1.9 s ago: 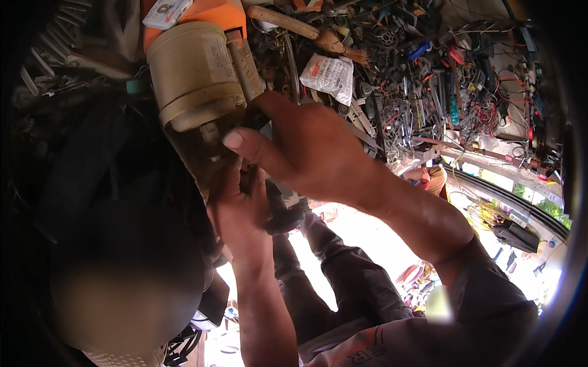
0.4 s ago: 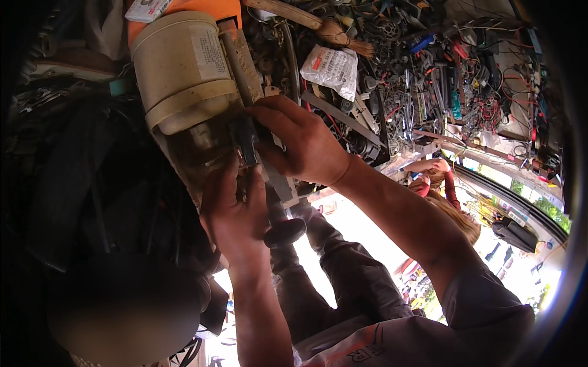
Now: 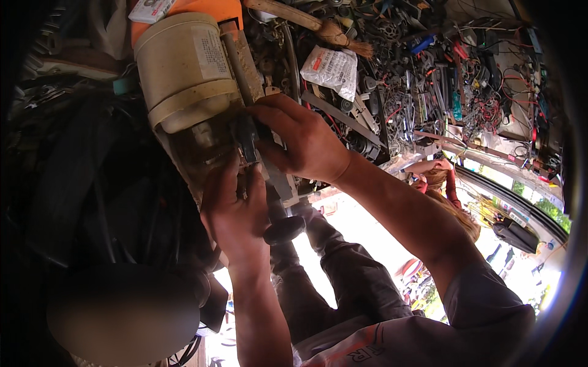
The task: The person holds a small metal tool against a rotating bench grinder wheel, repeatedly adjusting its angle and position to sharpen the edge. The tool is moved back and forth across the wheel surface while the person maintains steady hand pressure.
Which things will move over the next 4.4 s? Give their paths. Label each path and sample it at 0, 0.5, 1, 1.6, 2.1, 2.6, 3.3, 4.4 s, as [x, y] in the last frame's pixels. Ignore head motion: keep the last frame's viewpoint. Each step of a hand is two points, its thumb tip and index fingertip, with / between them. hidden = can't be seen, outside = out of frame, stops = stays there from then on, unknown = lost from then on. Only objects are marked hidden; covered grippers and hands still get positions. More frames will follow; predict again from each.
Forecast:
black clamp knob: [246, 138] [248, 142] [245, 140] [250, 130] hidden hidden [243, 130] [234, 141]
left hand: [256, 172]/[241, 150] [255, 172]/[241, 152] [251, 167]/[247, 157] [255, 172]/[242, 155] [255, 163]/[243, 146] [250, 166]/[235, 149] [283, 228]/[228, 205] [283, 232]/[220, 209]
right hand: [264, 143]/[250, 108] [272, 153]/[243, 123] [255, 162]/[247, 123] [239, 152]/[262, 121] [143, 142]/[234, 168] [150, 81]/[209, 144] [146, 96]/[204, 150] [286, 65]/[267, 86]

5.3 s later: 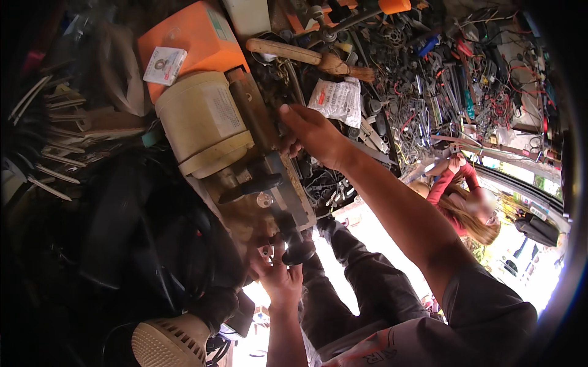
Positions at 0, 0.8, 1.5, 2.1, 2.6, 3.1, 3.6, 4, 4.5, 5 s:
round-headed silver key: [265, 199] [265, 199] [265, 199] [265, 199] [265, 199] [264, 199] [266, 208] [271, 210] [270, 206] [270, 204]
black clamp knob: [252, 188] [252, 188] [252, 188] [252, 188] [252, 188] [260, 183] [266, 192] [272, 195] stops
black clamp knob: [299, 252] [299, 252] [299, 252] [299, 252] [299, 252] [300, 254] [301, 260] [306, 263] [299, 257] [300, 253]
metal key cutter carriage: [286, 199] [286, 199] [286, 199] [286, 199] [286, 199] [286, 204] [286, 210] [290, 212] [281, 207] [283, 206]
left hand: [308, 249]/[280, 233] [302, 244]/[288, 229] [300, 241]/[293, 232] [300, 240]/[292, 231] [299, 241]/[291, 231] [314, 248]/[271, 229] [309, 246]/[269, 230] [320, 255]/[271, 243] [323, 295]/[297, 287] [323, 277]/[296, 279]
right hand: [279, 106]/[275, 124] [282, 109]/[279, 123] [274, 109]/[277, 125] [275, 108]/[277, 124] [274, 108]/[278, 124] [297, 155]/[293, 147] [300, 196]/[293, 177] [300, 210]/[302, 184] [295, 224]/[295, 217] [308, 224]/[307, 222]

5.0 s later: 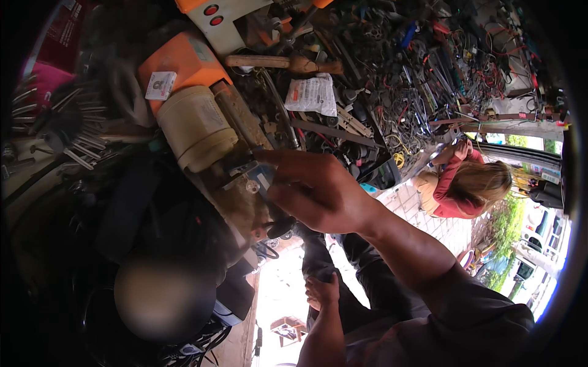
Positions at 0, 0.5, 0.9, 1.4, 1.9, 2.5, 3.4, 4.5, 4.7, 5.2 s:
right hand: [280, 194]/[283, 195] [278, 186]/[261, 156] [275, 181]/[269, 170] [276, 184]/[262, 154] [276, 191]/[277, 179] [275, 188]/[285, 185] [284, 186]/[271, 161] [287, 187]/[298, 188] [288, 188]/[292, 183] [287, 190]/[276, 163]

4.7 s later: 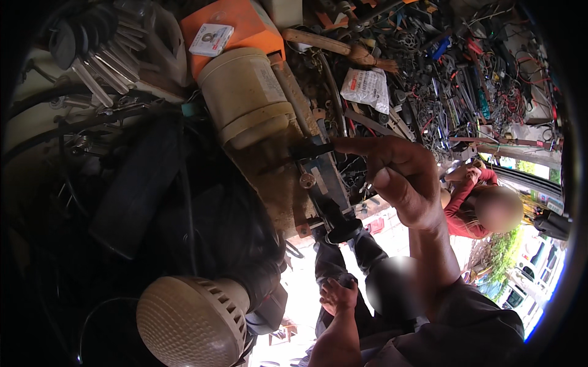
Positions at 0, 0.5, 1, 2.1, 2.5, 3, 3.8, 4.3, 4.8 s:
black clamp knob: [312, 151] [312, 153] [311, 155] [313, 158] [312, 160] [310, 162] stops
left hand: [353, 281]/[328, 280] [353, 282]/[328, 280] [353, 281]/[328, 280] [352, 282]/[329, 281] [353, 282]/[329, 281] [352, 281]/[328, 280] [347, 279]/[323, 282] [334, 284]/[323, 283] [355, 261]/[349, 255]
right hand: [372, 177]/[366, 174] [369, 180]/[347, 149] [369, 183]/[354, 159] [369, 187]/[361, 176] [367, 188]/[368, 183] [363, 194]/[354, 173] [363, 195]/[358, 189] [379, 222]/[382, 219] [374, 185]/[379, 190]

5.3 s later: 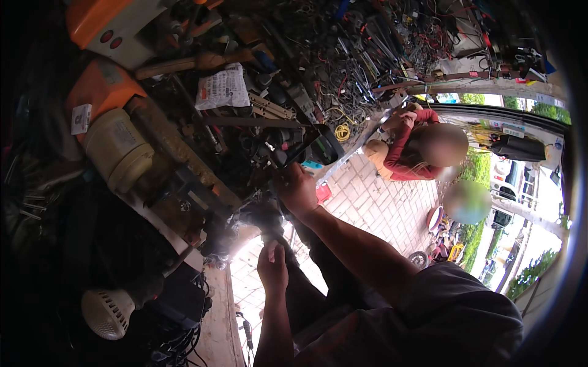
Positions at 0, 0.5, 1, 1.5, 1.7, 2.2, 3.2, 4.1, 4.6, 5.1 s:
black clamp knob: [168, 189] [168, 189] [171, 187] [168, 191] [172, 186] [173, 184] [179, 181] [184, 176] [189, 170] [190, 169]
black clamp knob: hidden hidden hidden [217, 242] [225, 240] [224, 239] hidden [230, 242] [220, 232] hidden
small key with ring: hidden hidden hidden [237, 236] [226, 223] [226, 223] [231, 224] [238, 221] hidden hidden
left hand: [280, 245]/[275, 242] [234, 240]/[232, 234] [241, 243]/[227, 237] [238, 238]/[225, 226] [233, 236]/[223, 222] [228, 236]/[222, 215] [229, 234]/[227, 219] [235, 232]/[231, 215] [233, 234]/[229, 218] [231, 234]/[228, 218]
right hand: [276, 173]/[285, 174] [227, 249]/[224, 231] [212, 254]/[212, 249] [232, 254]/[211, 237] [235, 255]/[205, 238] [238, 255]/[204, 240] [239, 252]/[216, 253] [246, 253]/[218, 240] [225, 237]/[242, 235] [240, 236]/[221, 235]

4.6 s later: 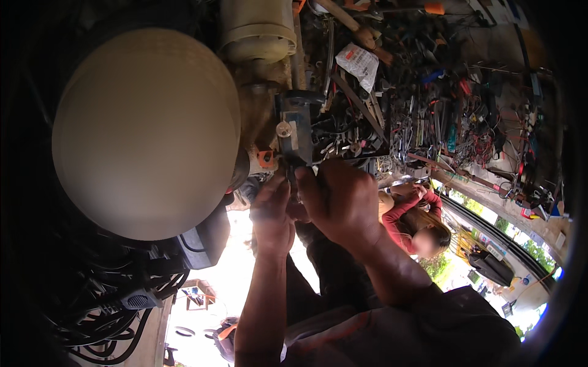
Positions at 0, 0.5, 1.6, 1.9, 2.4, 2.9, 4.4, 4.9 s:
black clamp knob: [304, 97] [298, 97] [291, 108] [288, 111] [288, 111] [288, 111] [296, 102] [294, 104]
black clamp knob: [296, 172] hidden hidden [307, 185] stops
left hand: [282, 187]/[289, 169] [282, 184]/[289, 168] [284, 133]/[277, 128] [266, 117]/[261, 118] [266, 113]/[261, 116] [262, 122]/[256, 118] [289, 134]/[282, 124] [287, 133]/[281, 113]
right hand: [302, 180]/[323, 188] [310, 190]/[300, 176] [296, 151]/[325, 138] [355, 144]/[364, 141] [347, 166]/[353, 164] [344, 174]/[353, 174] [312, 120]/[300, 87] [315, 117]/[298, 89]

